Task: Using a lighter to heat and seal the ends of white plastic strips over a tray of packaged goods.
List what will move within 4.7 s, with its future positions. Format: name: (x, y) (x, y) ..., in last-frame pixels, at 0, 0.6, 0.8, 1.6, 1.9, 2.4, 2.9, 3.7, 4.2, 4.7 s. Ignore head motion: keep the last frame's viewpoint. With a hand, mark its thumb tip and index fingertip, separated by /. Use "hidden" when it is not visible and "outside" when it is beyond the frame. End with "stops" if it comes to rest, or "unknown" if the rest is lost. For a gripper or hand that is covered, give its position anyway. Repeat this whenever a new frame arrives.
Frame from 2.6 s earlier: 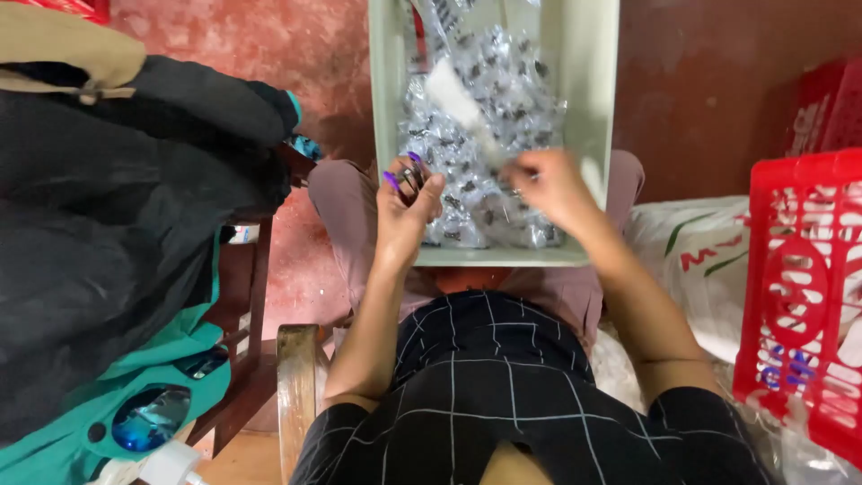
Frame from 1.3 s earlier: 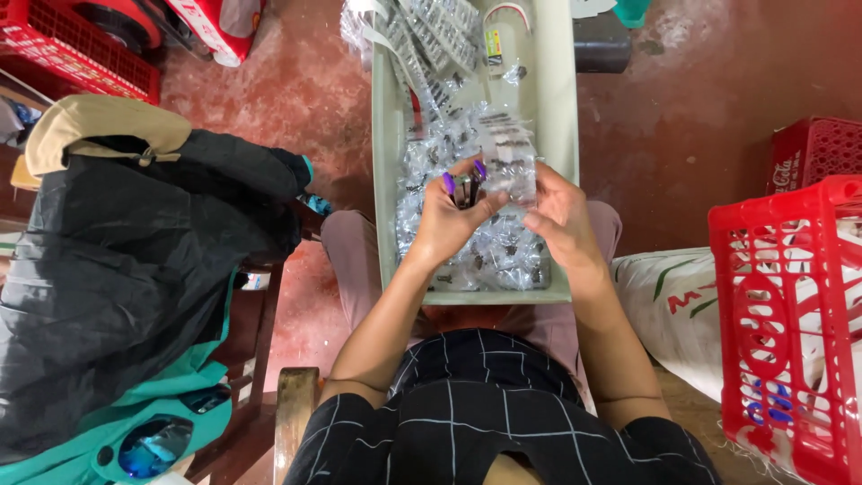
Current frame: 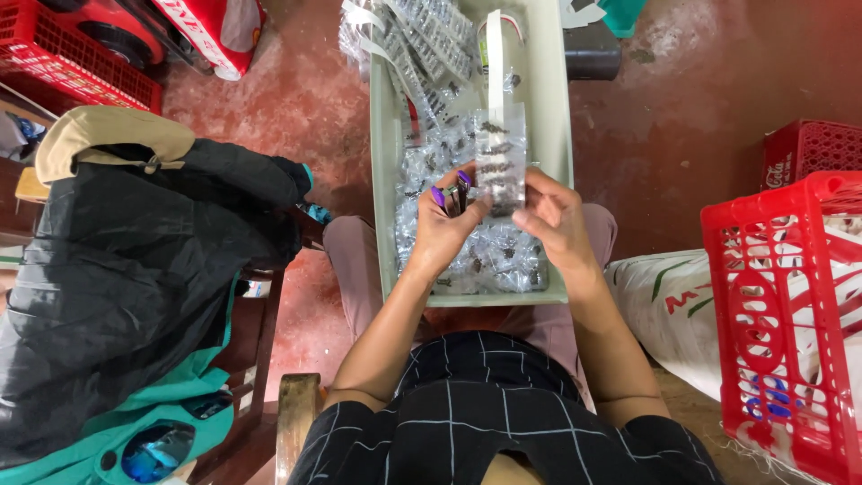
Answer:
small purple stapler: (453, 195) (451, 198) (450, 197) (353, 219) (343, 233) (428, 217) (472, 198) (471, 173) (456, 165) (458, 168)
white cardboard strip with attached packets: (497, 121) (499, 141) (496, 142) (380, 188) (365, 197) (478, 193) (513, 179) (510, 158) (485, 148) (482, 143)
small clear packet of dark bits: hidden hidden hidden hidden (464, 191) (498, 215) (520, 199) (519, 198) (504, 189) (503, 188)
left hand: (491, 200)/(481, 164) (489, 200)/(476, 168) (494, 209)/(480, 168) (392, 201)/(388, 204) (385, 215)/(377, 218) (471, 216)/(462, 211) (498, 199)/(493, 195) (509, 174)/(505, 177) (493, 166)/(480, 178) (491, 170)/(475, 183)
right hand: (507, 210)/(506, 175) (513, 200)/(509, 186) (500, 195)/(500, 189) (467, 219)/(453, 200) (456, 197)/(448, 192) (488, 202)/(472, 178) (512, 194)/(515, 183) (519, 187)/(522, 179) (484, 219)/(492, 189) (491, 219)/(497, 196)

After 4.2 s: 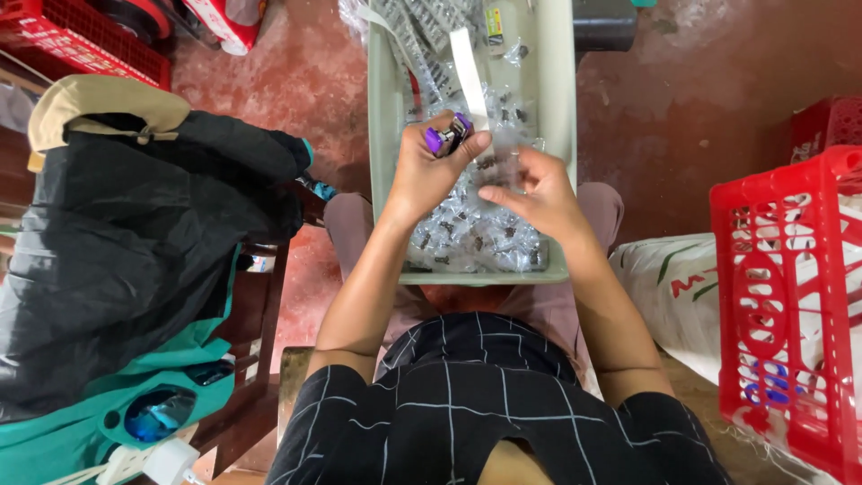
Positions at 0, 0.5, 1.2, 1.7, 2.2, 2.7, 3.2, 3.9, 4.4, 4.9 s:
small purple stapler: (448, 136) (449, 139) (451, 145) (452, 132) (481, 163) (487, 160) (399, 138) (347, 181) (417, 164) (426, 150)
white cardboard strip with attached packets: (478, 119) (475, 113) (486, 127) (504, 120) (496, 134) (494, 145) (440, 137) (383, 157) (459, 139) (459, 135)
small clear packet of dark bits: (497, 162) (497, 162) (500, 170) (512, 160) (516, 161) hidden hidden hidden hidden hidden
small clear packet of dark bits: hidden hidden hidden hidden hidden hidden hidden (445, 147) (475, 146) (520, 158)
left hand: (487, 138)/(473, 150) (484, 142)/(467, 155) (486, 156)/(474, 157) (474, 154)/(454, 105) (498, 186)/(492, 138) (514, 178)/(503, 157) (446, 136)/(404, 169) (385, 177)/(376, 179) (457, 163)/(449, 161) (457, 152)/(452, 157)
right hand: (475, 193)/(484, 161) (484, 193)/(491, 170) (492, 176)/(495, 169) (503, 162)/(507, 154) (502, 167)/(507, 159) (500, 168)/(503, 164) (479, 154)/(471, 135) (446, 141)/(444, 117) (474, 138)/(475, 138) (536, 145)/(535, 142)

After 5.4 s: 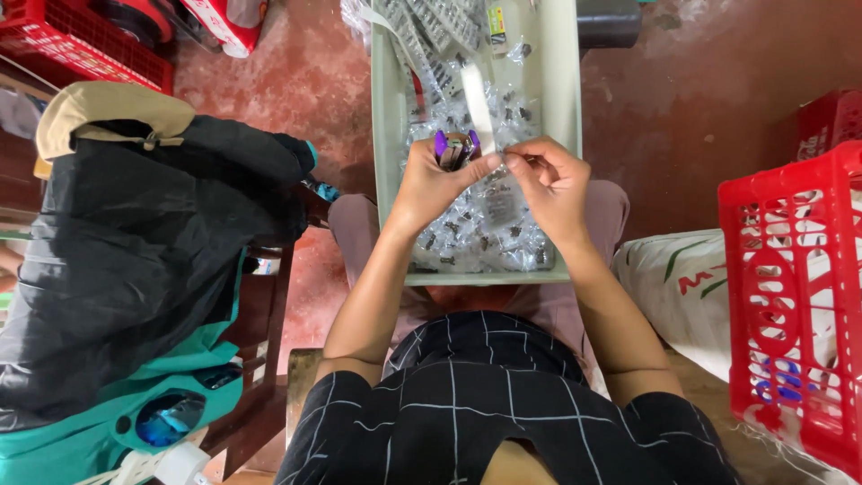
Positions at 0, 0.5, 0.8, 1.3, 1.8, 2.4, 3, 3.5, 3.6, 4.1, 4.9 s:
small purple stapler: (455, 148) (447, 139) (456, 148) (440, 148) (445, 149) (478, 161) (481, 167) (402, 142) (361, 142) (321, 174) (422, 185)
white cardboard strip with attached packets: (486, 141) (475, 129) (483, 131) (490, 133) (493, 133) (497, 136) (491, 152) (432, 138) (393, 128) (353, 158) (462, 172)
small clear packet of dark bits: hidden hidden hidden hidden hidden hidden hidden hidden hidden (464, 154) (488, 178)
left hand: (496, 161)/(477, 168) (488, 142)/(459, 165) (495, 147)/(468, 168) (478, 147)/(468, 163) (483, 147)/(476, 154) (496, 187)/(489, 138) (503, 182)/(497, 161) (443, 145)/(432, 141) (405, 136)/(387, 133) (353, 152)/(346, 159) (468, 183)/(455, 177)
right hand: (508, 152)/(510, 151) (490, 189)/(499, 179) (501, 168)/(506, 175) (498, 166)/(500, 159) (500, 166)/(501, 153) (504, 164)/(505, 156) (496, 173)/(503, 150) (467, 150)/(470, 123) (480, 118)/(479, 107) (457, 166)/(466, 146) (465, 177)/(437, 140)

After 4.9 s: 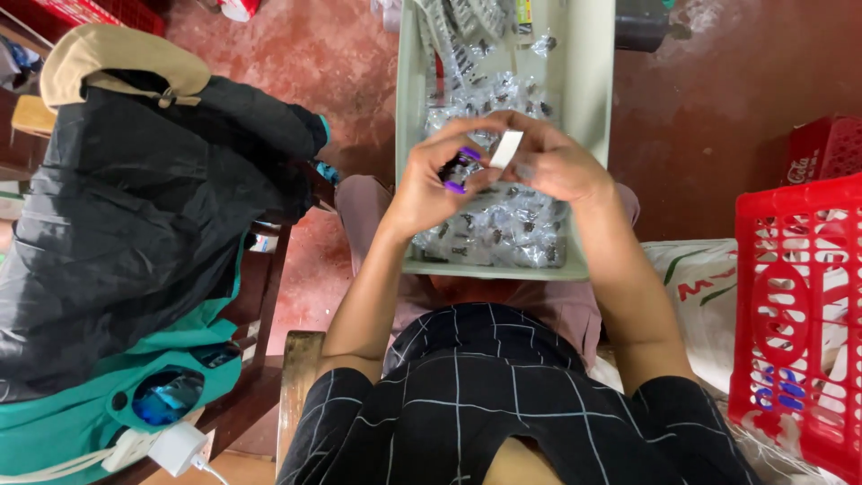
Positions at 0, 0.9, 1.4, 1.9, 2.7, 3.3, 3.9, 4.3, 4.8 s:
small purple stapler: (459, 170) (470, 137) (471, 137) (477, 140) (467, 137) (474, 133) (503, 155) (504, 161) (482, 126)
white cardboard strip with attached packets: (500, 160) (507, 141) (503, 143) (508, 145) (521, 137) (529, 135) (519, 138) (520, 148) (506, 132)
small clear packet of dark bits: (523, 168) (518, 157) (515, 160) (517, 160) (525, 153) (532, 152) (535, 155) hidden hidden
left hand: (508, 171)/(496, 165) (508, 138)/(495, 142) (507, 142)/(493, 146) (514, 145)/(497, 147) (507, 143)/(499, 141) (516, 151)/(503, 129) (512, 178)/(516, 133) (513, 175)/(515, 148) (494, 152)/(483, 110)
right hand: (500, 166)/(473, 125) (521, 163)/(526, 159) (505, 179)/(511, 162) (507, 165)/(512, 156) (515, 154)/(521, 143) (524, 154)/(530, 144) (514, 167)/(521, 154) (503, 199)/(526, 131) (505, 157)/(526, 132)

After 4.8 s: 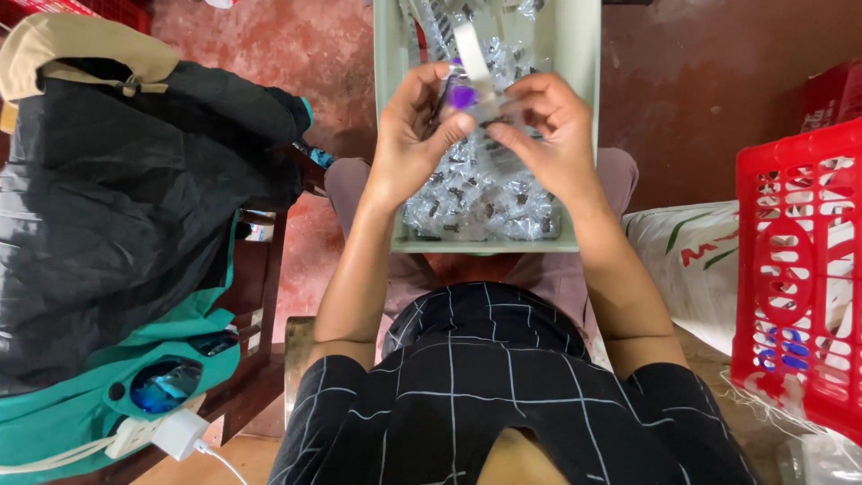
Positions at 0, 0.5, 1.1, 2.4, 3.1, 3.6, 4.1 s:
small purple stapler: (457, 92) (321, 112) (370, 123) (462, 122) stops
white cardboard strip with attached packets: (483, 97) (353, 92) (401, 113) (490, 104) (501, 124) (491, 116) (494, 116)
small clear packet of dark bits: hidden (470, 105) (475, 93) (547, 98) (513, 137) stops
left hand: (471, 119)/(457, 75) (358, 94)/(353, 123) (408, 122)/(395, 113) (489, 120)/(474, 129) (500, 131)/(485, 142) (492, 125)/(469, 138) (497, 122)/(471, 136)
right hand: (487, 126)/(506, 96) (473, 101)/(466, 106) (483, 87)/(474, 100) (554, 83)/(563, 77) (497, 130)/(510, 93) (494, 164)/(499, 136) (500, 150)/(498, 143)

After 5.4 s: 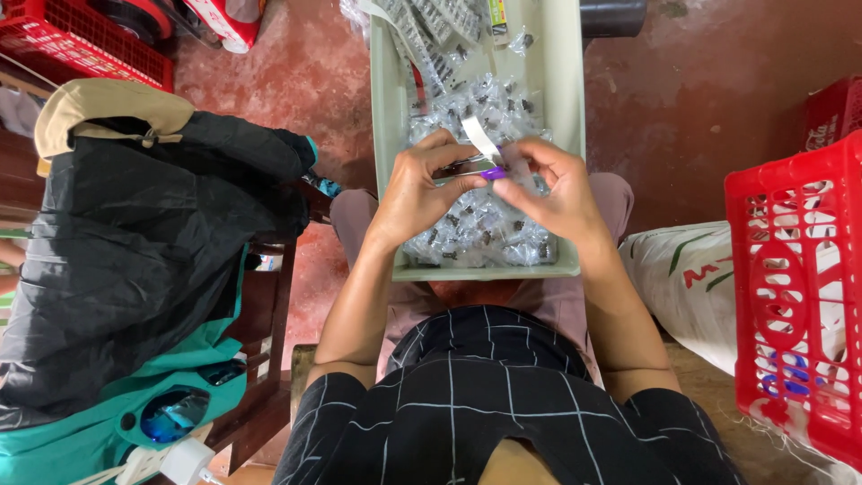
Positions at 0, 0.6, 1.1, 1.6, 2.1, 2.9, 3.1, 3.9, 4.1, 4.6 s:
small purple stapler: (475, 166) (429, 154) (344, 156) (355, 159) (414, 171) (451, 159) (455, 157) (461, 152) (455, 149) (446, 150)
white cardboard strip with attached packets: (493, 156) (458, 154) (381, 147) (394, 160) (440, 166) (485, 162) (485, 159) (483, 156) (492, 151) (500, 150)
small clear packet of dark bits: hidden hidden hidden (500, 158) (487, 142) (493, 180) (496, 175) (501, 164) (504, 160) (510, 157)
left hand: (488, 183)/(485, 157) (473, 158)/(459, 152) (385, 145)/(374, 164) (393, 147)/(384, 157) (450, 170)/(436, 169) (482, 161)/(475, 178) (492, 167)/(468, 184) (498, 158)/(466, 172) (496, 154)/(477, 163) (483, 150)/(475, 156)
right hand: (488, 183)/(496, 159) (459, 182)/(475, 133) (489, 195)/(505, 166) (500, 152)/(497, 147) (499, 144)/(496, 136) (501, 163)/(497, 166) (493, 162)/(497, 154) (491, 179)/(498, 179) (494, 171)/(501, 172) (495, 160)/(498, 160)

